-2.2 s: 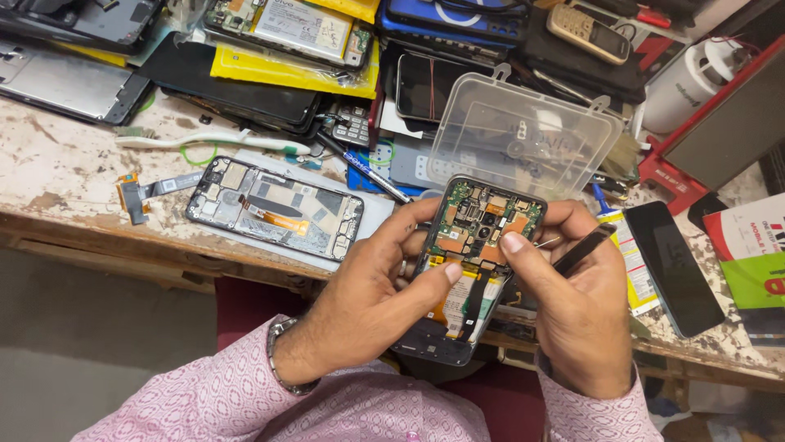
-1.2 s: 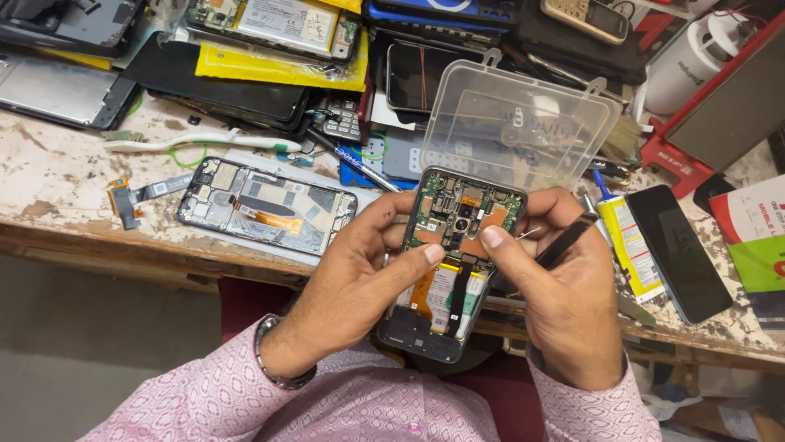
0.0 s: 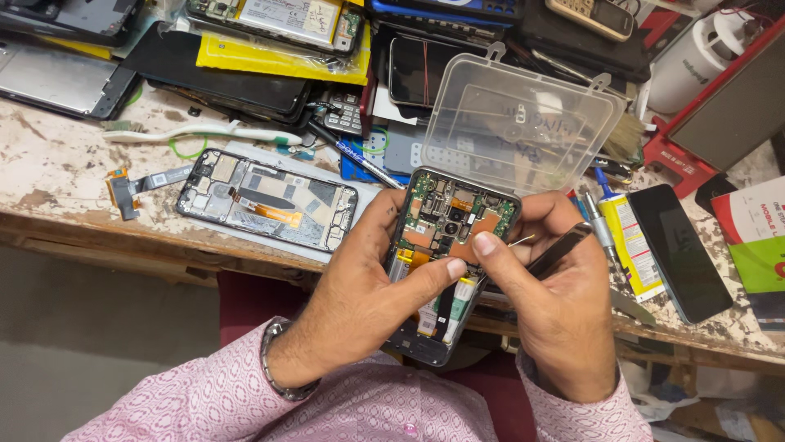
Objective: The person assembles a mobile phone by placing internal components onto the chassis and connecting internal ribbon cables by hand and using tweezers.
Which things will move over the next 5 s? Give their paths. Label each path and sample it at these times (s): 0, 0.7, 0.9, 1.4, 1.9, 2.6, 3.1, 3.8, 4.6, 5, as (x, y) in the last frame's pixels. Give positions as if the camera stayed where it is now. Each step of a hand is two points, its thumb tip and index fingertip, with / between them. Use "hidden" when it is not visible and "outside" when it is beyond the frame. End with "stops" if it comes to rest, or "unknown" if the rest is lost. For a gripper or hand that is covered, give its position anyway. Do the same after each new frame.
opened smartphone with exposed circuit board: (446, 266) (448, 265) (447, 266) (447, 264) (445, 260) (454, 261) (451, 258) (449, 258) (449, 264) (435, 296)
black tweezers: (557, 250) (558, 241) (555, 240) (534, 259) (522, 255) (544, 247) (542, 247) (541, 255) (545, 251) (513, 243)
left hand: (456, 266)/(444, 202) (453, 260)/(459, 211) (442, 241)/(456, 211) (441, 240)/(453, 213) (443, 240)/(454, 213) (447, 244)/(457, 217) (445, 235)/(459, 202) (448, 220)/(460, 202) (446, 200)/(454, 185) (400, 194)/(473, 221)
right hand: (485, 239)/(502, 220) (493, 230)/(506, 211) (493, 230)/(490, 205) (476, 253)/(488, 218) (471, 248)/(485, 209) (486, 255)/(488, 230) (484, 238)/(485, 218) (483, 244)/(487, 225) (483, 242)/(481, 224) (471, 251)/(447, 222)

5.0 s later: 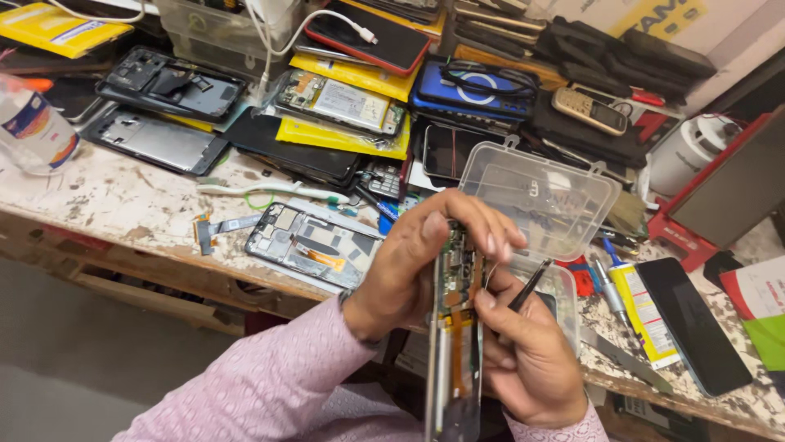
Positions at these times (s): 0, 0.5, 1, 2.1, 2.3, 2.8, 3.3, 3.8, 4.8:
opened smartphone with exposed circuit board: (456, 322) (453, 354) (460, 344) (486, 294) stops
black tweezers: (525, 291) (516, 307) (509, 299) (550, 387) (550, 387) (556, 380) (555, 367) stops
left hand: (436, 226)/(486, 255) (412, 290)/(443, 285) (437, 261)/(462, 260) (512, 242)/(485, 242) (515, 246)/(485, 243) (525, 244)/(497, 234) (534, 239)/(496, 232) stops
right hand: (489, 295)/(469, 271) (480, 312)/(457, 291) (484, 304)/(473, 294) (518, 328)/(538, 302) (520, 326)/(538, 301) (525, 320)/(541, 300) (528, 315)/(545, 297) stops

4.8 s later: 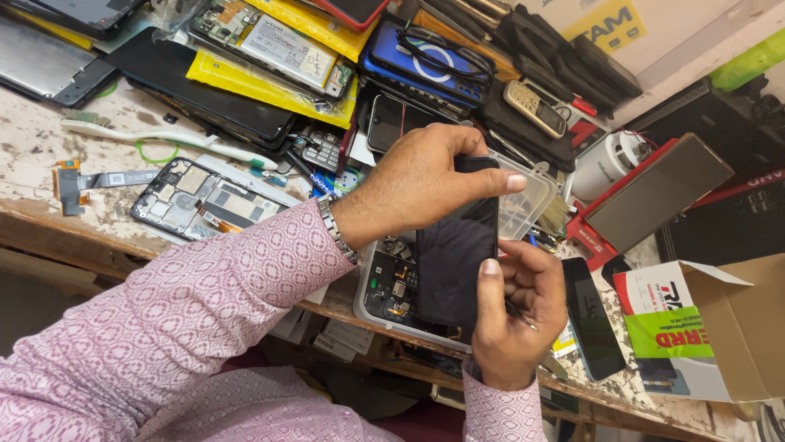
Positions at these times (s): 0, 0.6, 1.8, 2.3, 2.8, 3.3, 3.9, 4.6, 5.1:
opened smartphone with exposed circuit board: (459, 242) (459, 240) (464, 243) (464, 242) (464, 241) (468, 243) (463, 221) (508, 223) (483, 285)
black tweezers: (512, 308) (512, 308) (516, 316) (516, 316) (517, 317) (521, 317) (563, 298) (529, 261) (545, 246)
left hand: (518, 186)/(475, 180) (518, 185)/(483, 177) (528, 186)/(485, 181) (526, 185)/(487, 184) (528, 186)/(492, 184) (531, 185)/(494, 181) (502, 155)/(471, 160) (489, 176)/(467, 157) (502, 364)/(502, 276)
right hand: (491, 262)/(508, 246) (491, 263)/(508, 246) (494, 268)/(508, 251) (493, 267)/(507, 253) (494, 267)/(507, 253) (498, 269)/(513, 254) (533, 258)/(540, 249) (519, 264)/(527, 256) (555, 281)/(522, 262)

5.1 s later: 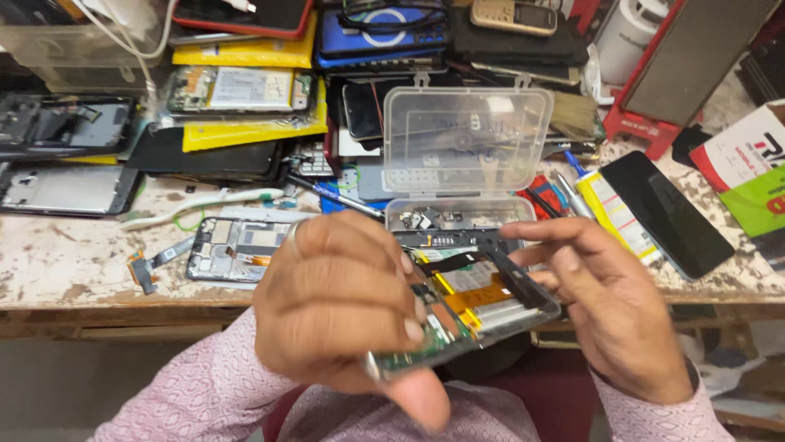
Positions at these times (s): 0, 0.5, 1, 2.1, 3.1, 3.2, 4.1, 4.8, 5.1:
opened smartphone with exposed circuit board: (454, 301) (472, 289) (452, 209) (440, 279) (430, 263) stops
left hand: (446, 424)/(411, 329) (454, 394)/(451, 315) (429, 222)/(433, 188) (432, 264)/(442, 237) (437, 249)/(444, 209) stops
right hand: (564, 248)/(527, 233) (572, 266)/(531, 219) (520, 284)/(558, 232) (454, 259)/(482, 198) (502, 229)/(501, 202) (504, 222)/(511, 181) (503, 231)/(495, 222) (508, 242)/(535, 201) (512, 252)/(539, 223)

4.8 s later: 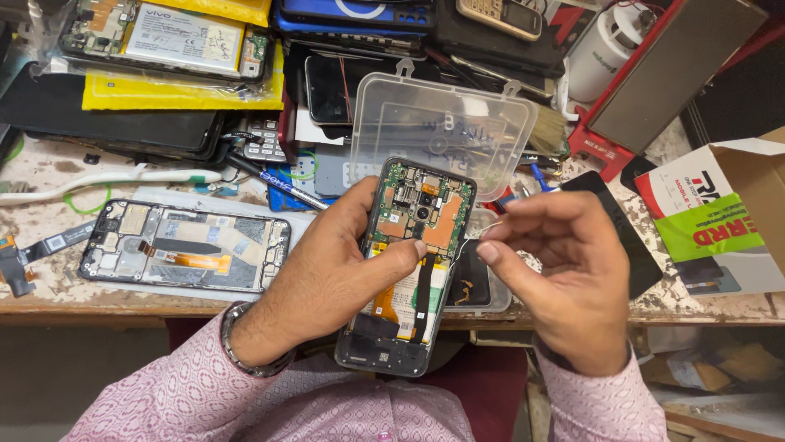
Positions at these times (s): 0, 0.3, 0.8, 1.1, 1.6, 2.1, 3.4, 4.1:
right hand: (488, 249)/(520, 210) (492, 260)/(524, 234) (468, 245)/(486, 220) (468, 247)/(481, 214) (470, 267)/(511, 198) (460, 264)/(483, 194) (465, 241)/(484, 211) (476, 233)/(519, 195)

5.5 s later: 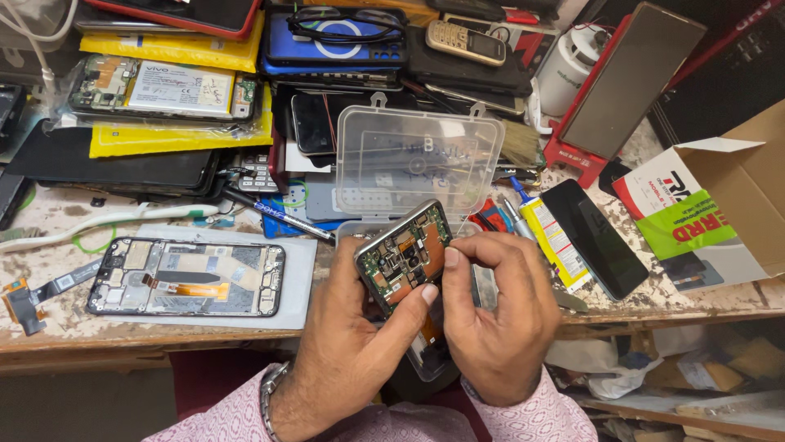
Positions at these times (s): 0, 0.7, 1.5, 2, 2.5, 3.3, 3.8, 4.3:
left hand: (426, 294)/(403, 256) (426, 293)/(398, 259) (419, 295)/(388, 269) (417, 297)/(388, 260) (416, 295)/(388, 260) (416, 294)/(390, 257) (417, 297)/(391, 254) (414, 298)/(393, 252)
right hand: (453, 253)/(467, 246) (452, 250)/(467, 240) (446, 251)/(455, 244) (445, 253)/(456, 241) (440, 250)/(445, 239) stops

